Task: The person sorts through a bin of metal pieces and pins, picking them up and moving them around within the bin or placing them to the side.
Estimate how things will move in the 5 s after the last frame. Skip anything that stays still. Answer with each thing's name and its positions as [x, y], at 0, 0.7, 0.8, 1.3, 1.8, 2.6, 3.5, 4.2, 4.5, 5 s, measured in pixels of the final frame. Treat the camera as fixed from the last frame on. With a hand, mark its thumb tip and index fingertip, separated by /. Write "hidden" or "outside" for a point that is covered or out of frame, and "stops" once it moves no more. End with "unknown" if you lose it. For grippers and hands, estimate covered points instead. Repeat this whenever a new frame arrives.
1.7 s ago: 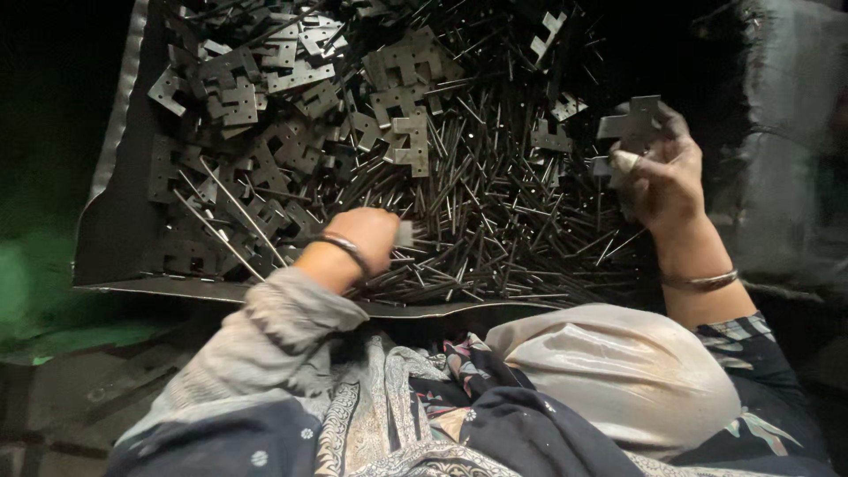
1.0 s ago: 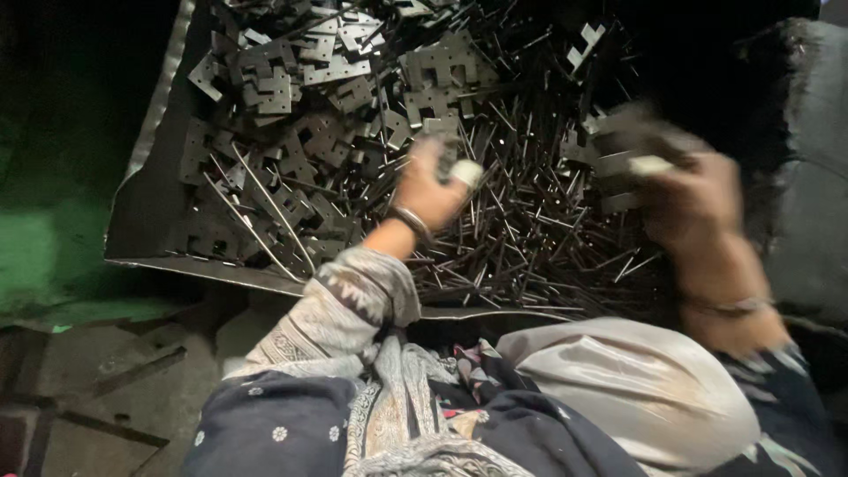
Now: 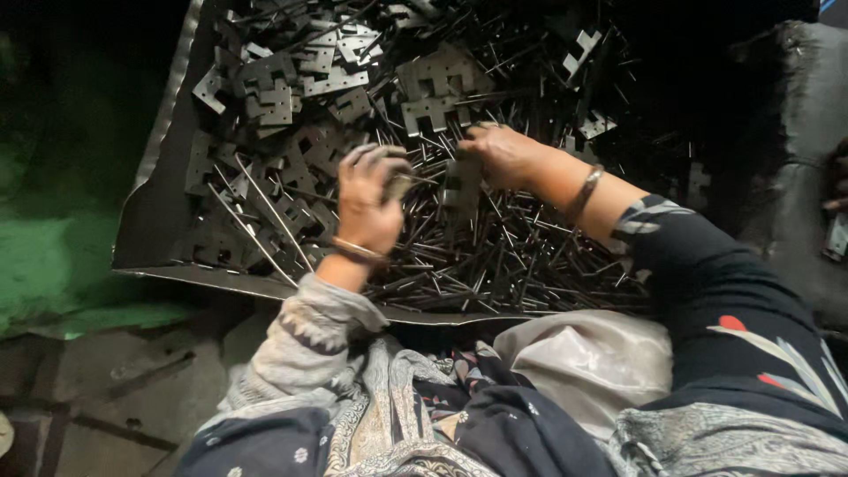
notched metal hinge plate: [461, 186] [504, 219] [553, 204] [583, 213] [580, 208] [503, 192] outside stops
notched metal hinge plate: [395, 186] [435, 181] [423, 183] [362, 201] hidden hidden hidden hidden hidden hidden
notched metal hinge plate: [575, 152] [575, 152] [575, 152] [575, 152] [575, 152] [575, 152] [575, 152] [575, 152] [570, 150] [549, 160]
notched metal hinge plate: hidden hidden hidden hidden hidden hidden [677, 198] [557, 182] [523, 185] [523, 185]
left hand: [403, 182]/[402, 169] [443, 181]/[443, 175] [436, 178]/[434, 174] [395, 214]/[397, 179] [414, 201]/[426, 171] [497, 186]/[519, 175] [330, 239]/[330, 194] [268, 261]/[253, 236] [261, 262]/[245, 251] [280, 257]/[264, 245]
right hand: [486, 183]/[460, 161] [534, 204]/[526, 181] [579, 186]/[571, 172] [581, 204]/[579, 184] [585, 210]/[581, 181] [515, 224]/[507, 173] [675, 198]/[693, 172] [600, 172]/[600, 165] [564, 155]/[592, 138] [555, 144]/[594, 149]

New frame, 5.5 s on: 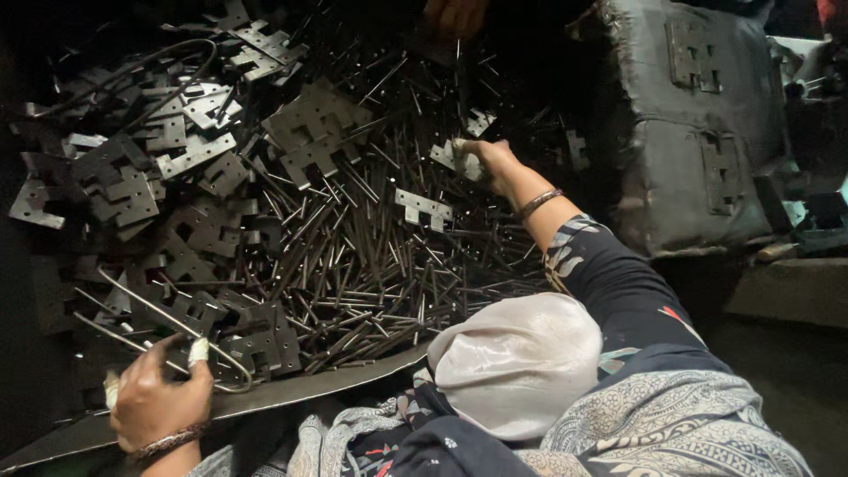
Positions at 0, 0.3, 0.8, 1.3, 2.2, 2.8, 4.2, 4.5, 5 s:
notched metal hinge plate: [457, 159] [461, 161] [459, 165] [412, 218] [340, 253] stops
notched metal hinge plate: hidden hidden hidden hidden hidden hidden hidden [479, 206] [311, 263]
left hand: [195, 358]/[176, 344] [199, 351]/[176, 347] [200, 355]/[172, 346] [206, 349]/[175, 338] [201, 362]/[175, 343] [204, 361]/[172, 347] [188, 356]/[164, 344] [197, 367]/[172, 344] [170, 372]/[143, 361]
right hand: [456, 141]/[463, 153] [467, 143]/[465, 147] [478, 160]/[475, 160] [457, 184]/[434, 156] [470, 159]/[478, 164] [463, 160]/[469, 160] [486, 180]/[485, 144] [493, 194]/[468, 175] [554, 146]/[564, 132]

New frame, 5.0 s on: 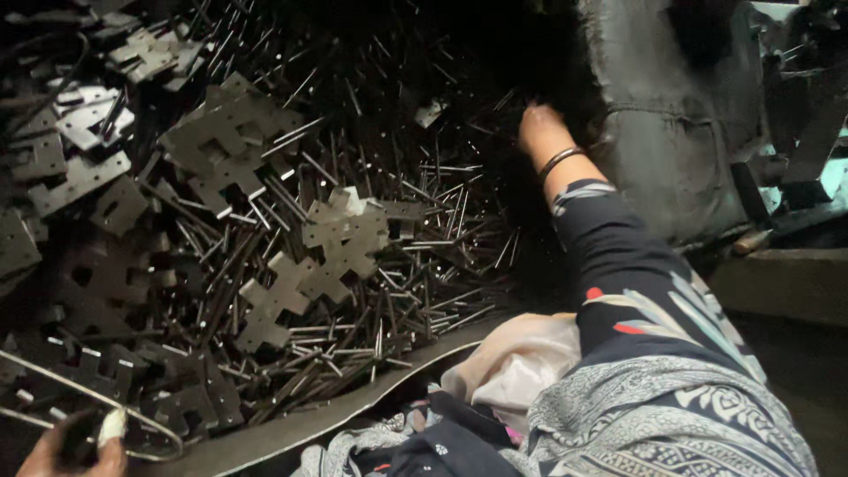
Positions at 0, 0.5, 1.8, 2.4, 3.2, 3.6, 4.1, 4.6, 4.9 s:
notched metal hinge plate: [539, 131] [536, 120] [404, 205] [363, 220] [377, 235] [299, 299] [365, 219] [662, 144] [642, 178]
left hand: [111, 422]/[79, 413] [104, 416]/[69, 403] [130, 326]/[118, 317] [244, 301]/[228, 296] [122, 373]/[119, 329] [289, 279]/[309, 260] [242, 314]/[206, 294] [229, 354]/[232, 320] [240, 322]/[237, 304]
right hand: [517, 140]/[527, 124] [517, 150]/[524, 132] [435, 197]/[410, 156] [385, 217]/[369, 203] [424, 229]/[402, 207] [350, 289]/[325, 259] [427, 215]/[402, 180] [647, 145]/[666, 97] [359, 215]/[341, 181]

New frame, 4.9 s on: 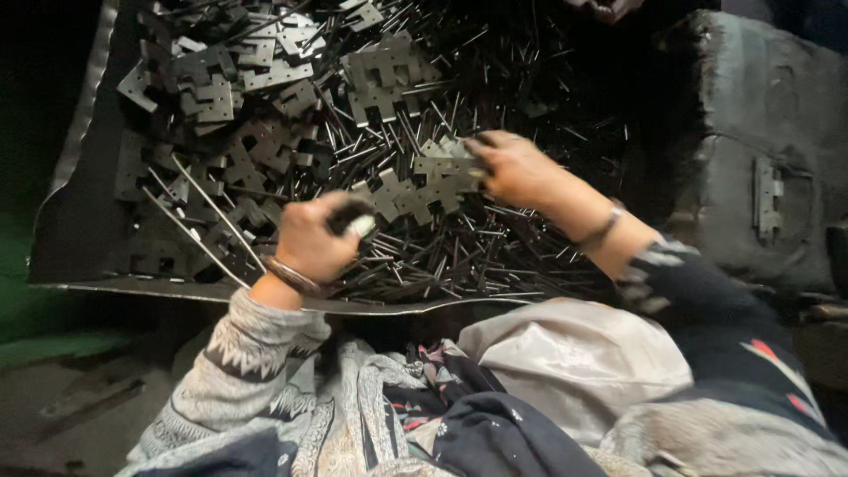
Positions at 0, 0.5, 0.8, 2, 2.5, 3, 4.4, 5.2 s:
notched metal hinge plate: [450, 166] [474, 149] [520, 141] [611, 116] [736, 188] hidden hidden hidden
notched metal hinge plate: hidden [424, 194] [424, 194] [424, 194] [424, 194] [431, 190] [561, 108] hidden
left hand: [363, 223]/[366, 207] [344, 239]/[350, 178] [417, 237]/[415, 232] [309, 262]/[304, 235] [279, 226]/[275, 213] [337, 174]/[318, 160] [306, 224]/[269, 191] [340, 199]/[345, 181]
right hand: [473, 175]/[467, 141] [494, 157]/[491, 138] [538, 162]/[526, 140] [609, 153]/[603, 121] [572, 162]/[570, 122] [466, 202]/[443, 178] [586, 142]/[585, 114] [476, 168]/[476, 136]

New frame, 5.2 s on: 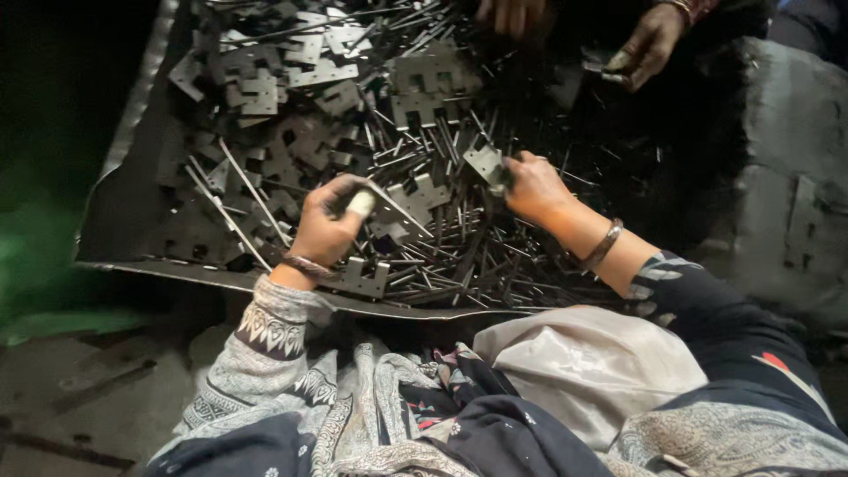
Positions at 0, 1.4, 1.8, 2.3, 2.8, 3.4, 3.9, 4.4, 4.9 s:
notched metal hinge plate: [486, 164] [464, 168] [499, 179] hidden hidden hidden hidden hidden hidden
notched metal hinge plate: hidden hidden hidden [492, 183] [489, 179] [510, 154] [452, 187] [828, 178] [782, 232]
bent wire loop: [236, 205] [236, 205] [236, 205] [236, 205] [236, 205] [236, 205] [236, 205] [236, 205] [215, 178]
left hand: [374, 206]/[381, 188] [383, 205]/[398, 195] [412, 275]/[389, 259] [379, 285]/[366, 275] [338, 172]/[319, 159] [347, 175]/[353, 171] [418, 197]/[403, 184] [308, 214]/[273, 194] [281, 236]/[261, 219]
right hand: [502, 187]/[505, 157] [469, 199]/[464, 139] [540, 212]/[527, 181] [736, 199]/[767, 178] [481, 209]/[495, 163] [528, 177]/[517, 144] [486, 210]/[470, 177] [771, 215]/[809, 193] [501, 211]/[503, 178]

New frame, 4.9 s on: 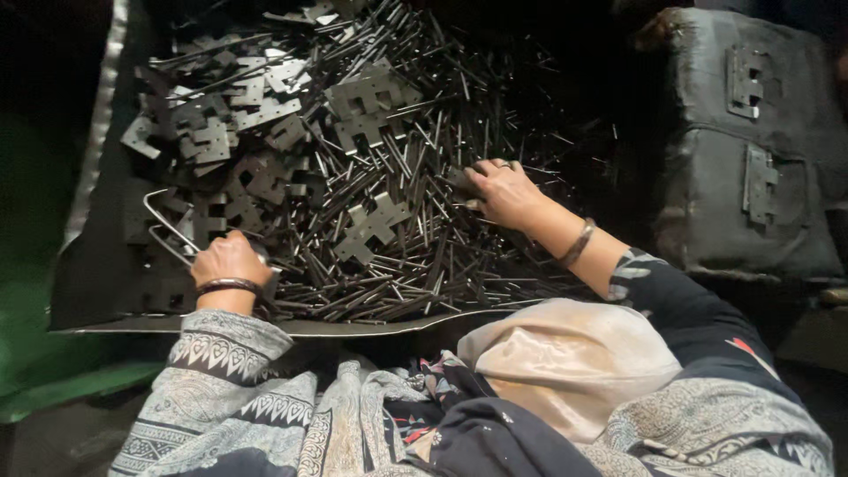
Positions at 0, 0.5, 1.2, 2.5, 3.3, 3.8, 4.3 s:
notched metal hinge plate: [464, 180] [472, 182] [456, 174] [424, 177] hidden hidden hidden
bent wire loop: [172, 228] [188, 277] stops
left hand: [261, 265]/[239, 252] [176, 224]/[159, 212] [344, 224]/[361, 203] [296, 273]/[296, 262] [242, 289]/[247, 252] [343, 268]/[327, 258] [342, 282]/[331, 268]
right hand: [474, 205]/[471, 172] [482, 195]/[479, 161] [463, 197]/[450, 172] [505, 188]/[482, 153] [583, 203]/[563, 167] [381, 252]/[343, 235] [419, 235]/[373, 214]

